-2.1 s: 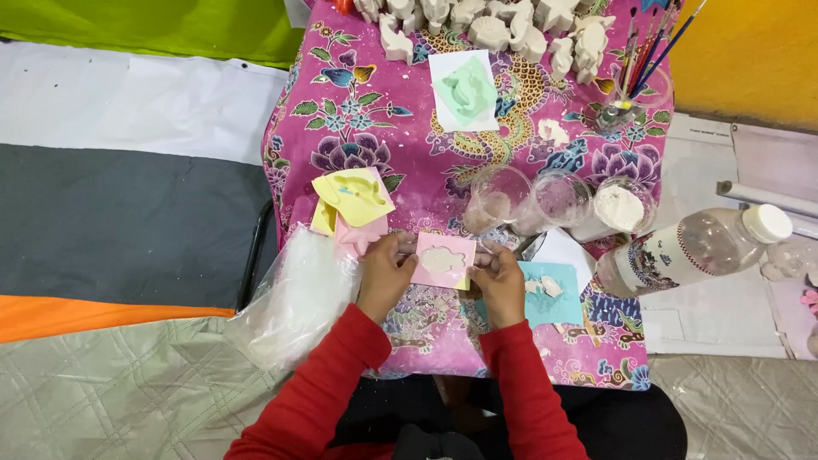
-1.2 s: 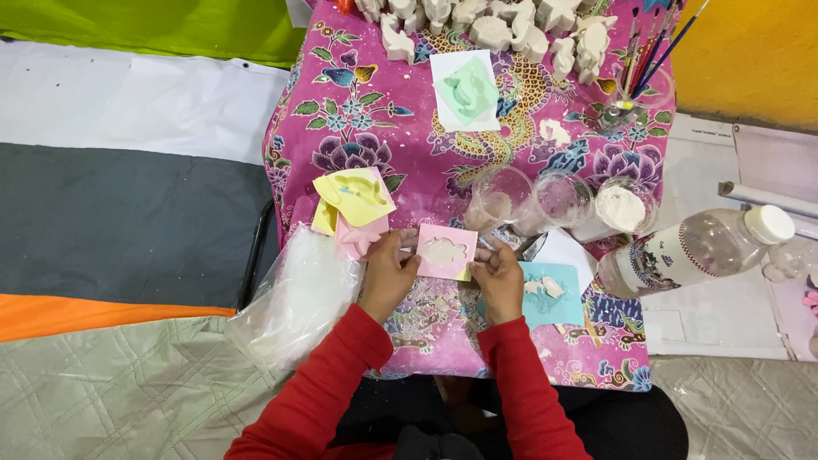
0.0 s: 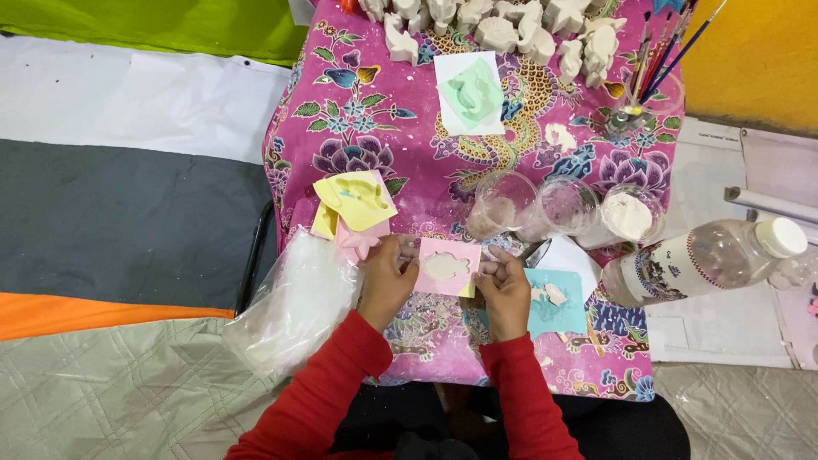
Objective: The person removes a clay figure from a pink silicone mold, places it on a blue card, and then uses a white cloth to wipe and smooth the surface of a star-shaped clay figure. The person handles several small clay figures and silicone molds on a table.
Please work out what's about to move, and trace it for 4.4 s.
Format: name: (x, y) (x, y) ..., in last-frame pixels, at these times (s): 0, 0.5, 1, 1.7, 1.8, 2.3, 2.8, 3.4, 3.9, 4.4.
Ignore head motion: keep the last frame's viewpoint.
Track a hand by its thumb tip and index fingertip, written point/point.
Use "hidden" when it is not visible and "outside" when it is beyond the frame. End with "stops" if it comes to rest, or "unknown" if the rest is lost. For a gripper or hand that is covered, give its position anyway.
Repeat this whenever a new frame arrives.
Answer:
right hand: (479, 276)/(494, 247) (477, 277)/(494, 245) (479, 273)/(499, 243) (471, 279)/(495, 244) (472, 278)/(496, 244) (469, 278)/(493, 244) (469, 276)/(480, 249) (466, 276)/(471, 254) (467, 274)/(471, 255) (472, 274)/(480, 254)

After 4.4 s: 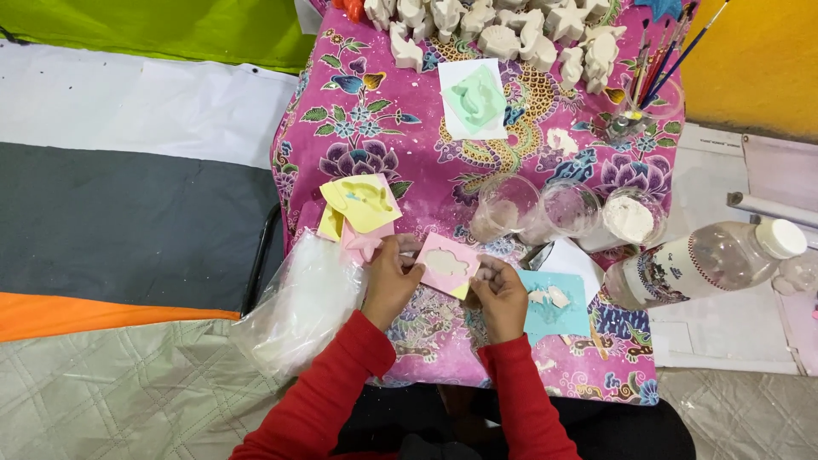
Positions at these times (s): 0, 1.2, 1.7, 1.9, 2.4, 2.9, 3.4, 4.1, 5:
left hand: (421, 270)/(411, 239) (428, 274)/(421, 252) (427, 271)/(424, 252) (428, 275)/(428, 254) (428, 277)/(429, 254) (425, 267)/(418, 255) (422, 266)/(421, 263) (423, 267)/(418, 245) (424, 266)/(418, 244)
right hand: (474, 279)/(482, 259) (467, 284)/(470, 252) (463, 284)/(466, 253) (468, 281)/(473, 251) (471, 280)/(485, 245) (496, 282)/(507, 259) (484, 283)/(508, 254) (483, 277)/(500, 247) (479, 276)/(499, 246)

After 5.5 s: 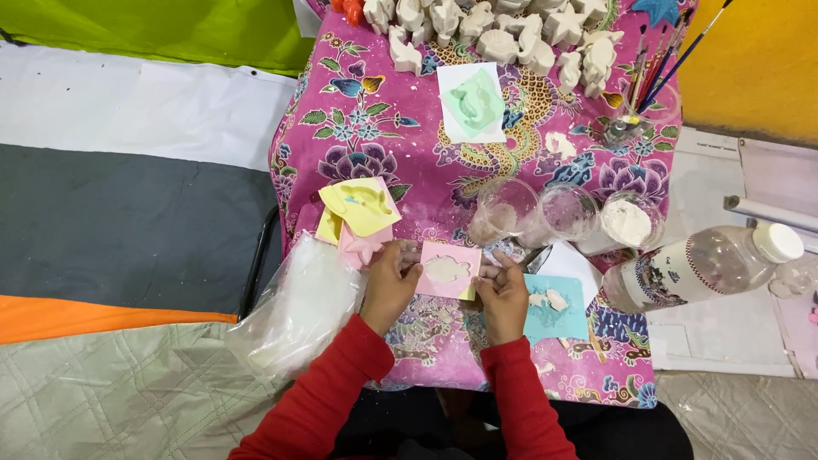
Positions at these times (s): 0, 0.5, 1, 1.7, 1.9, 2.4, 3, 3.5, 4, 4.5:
left hand: (421, 269)/(415, 245) (420, 269)/(414, 244) (421, 270)/(415, 245) (420, 269)/(415, 245) (418, 268)/(413, 244) (417, 267)/(412, 244) (424, 272)/(417, 249) (421, 271)/(418, 251) (417, 282)/(419, 246) (425, 283)/(429, 256)
right hand: (476, 279)/(497, 249) (477, 281)/(498, 248) (482, 280)/(500, 250) (480, 282)/(501, 250) (482, 284)/(503, 250) (484, 284)/(504, 250) (475, 282)/(483, 258) (483, 274)/(482, 264) (474, 279)/(474, 261) (483, 284)/(482, 274)

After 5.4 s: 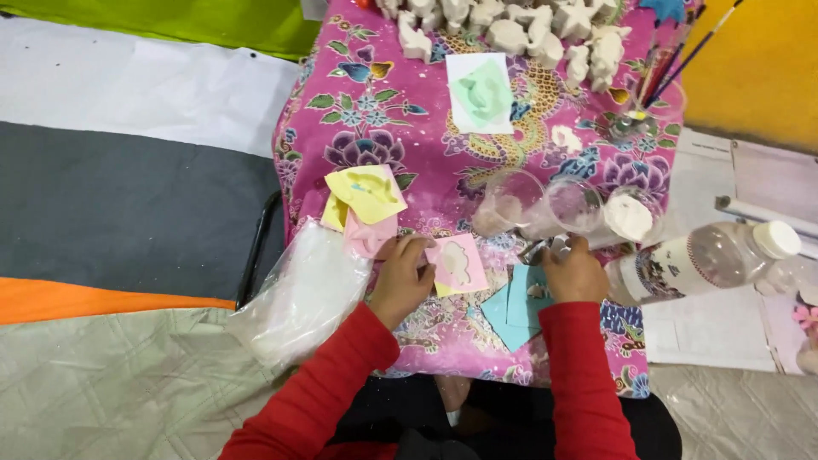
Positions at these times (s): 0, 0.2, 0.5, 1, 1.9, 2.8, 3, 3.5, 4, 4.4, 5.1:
clear plastic bag with white contents: (302, 295) (302, 295) (302, 295) (300, 294) (302, 293) (312, 277) (310, 278) (310, 280) (303, 283) (286, 297) (305, 302)
white rectangular paper sheet: hidden hidden hidden hidden hidden (334, 310) (332, 313) (324, 313) (334, 297) (335, 301) (472, 321)
left hand: (434, 270)/(436, 248) (432, 267)/(431, 250) (381, 295)/(351, 260) (354, 329)/(333, 290) (345, 357)/(339, 318) (317, 300)/(312, 294) (312, 298)/(308, 296) (305, 297)/(303, 297) (313, 301)/(307, 296) (323, 320)/(320, 305) (383, 342)/(363, 314)
right hand: (547, 252)/(569, 249) (549, 255)/(563, 253) (449, 297)/(447, 287) (379, 306)/(376, 298) (369, 325)/(371, 313) (349, 314)/(354, 311) (345, 317)/(348, 314) (349, 323)/(350, 318) (350, 316)/(344, 311) (389, 327)/(382, 317) (529, 368)/(526, 361)

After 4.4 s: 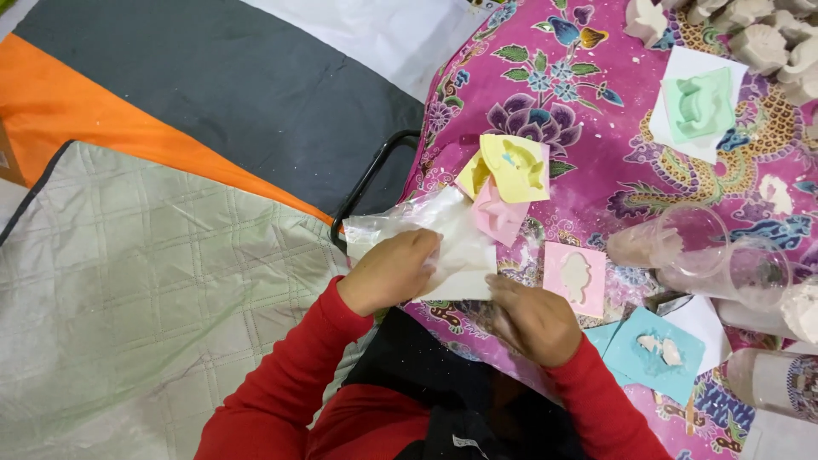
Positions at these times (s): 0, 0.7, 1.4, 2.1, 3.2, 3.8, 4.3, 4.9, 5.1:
clear plastic bag with white contents: (406, 230) (427, 244) (439, 260) (426, 246) (423, 239) stops
white rectangular paper sheet: (454, 256) (585, 341) (619, 359) (653, 333) (628, 345) (666, 338) (551, 382) (581, 355) (553, 385)
left hand: (430, 267)/(432, 252) (480, 315)/(474, 281) (552, 338)/(560, 282) (443, 284)/(462, 258) (540, 277)/(544, 252) (535, 277)/(542, 237) (535, 271)/(542, 261) (536, 273)/(548, 256) (536, 277)/(549, 261)
right hand: (496, 305)/(495, 293) (631, 419)/(632, 410) (632, 397)/(626, 381) (696, 389)/(700, 347) (674, 399)/(688, 369) (713, 395)/(727, 379) (630, 425)/(622, 387) (649, 416)/(643, 389) (616, 445)/(598, 398)

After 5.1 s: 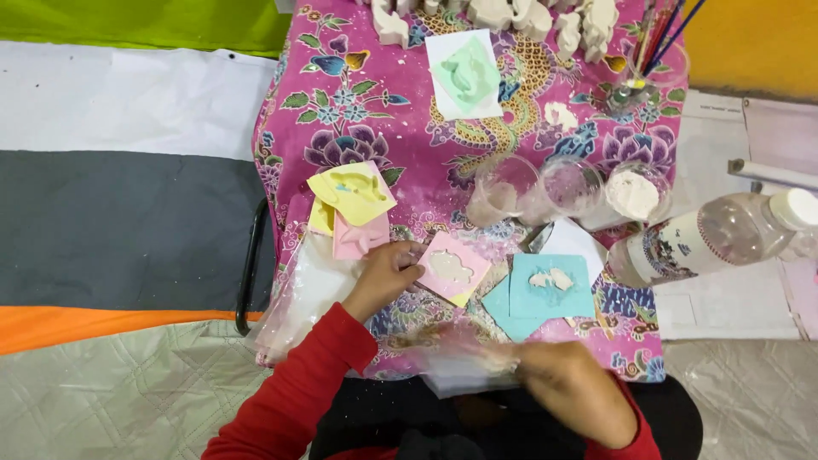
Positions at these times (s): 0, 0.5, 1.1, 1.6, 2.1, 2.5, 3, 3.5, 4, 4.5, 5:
white rectangular paper sheet: (460, 362) (529, 288) (498, 311) (523, 281) (494, 298) (452, 344) (517, 283) (505, 288) (463, 347) (449, 372) (470, 322)
right hand: (530, 383)/(496, 352) (561, 327)/(564, 308) (530, 344)/(527, 317) (560, 315)/(555, 289) (542, 323)/(536, 295) (516, 366)/(494, 348) (547, 312)/(544, 286) (556, 314)/(549, 289) (527, 355)/(504, 327) (510, 356)/(496, 344) (524, 330)/(511, 314)

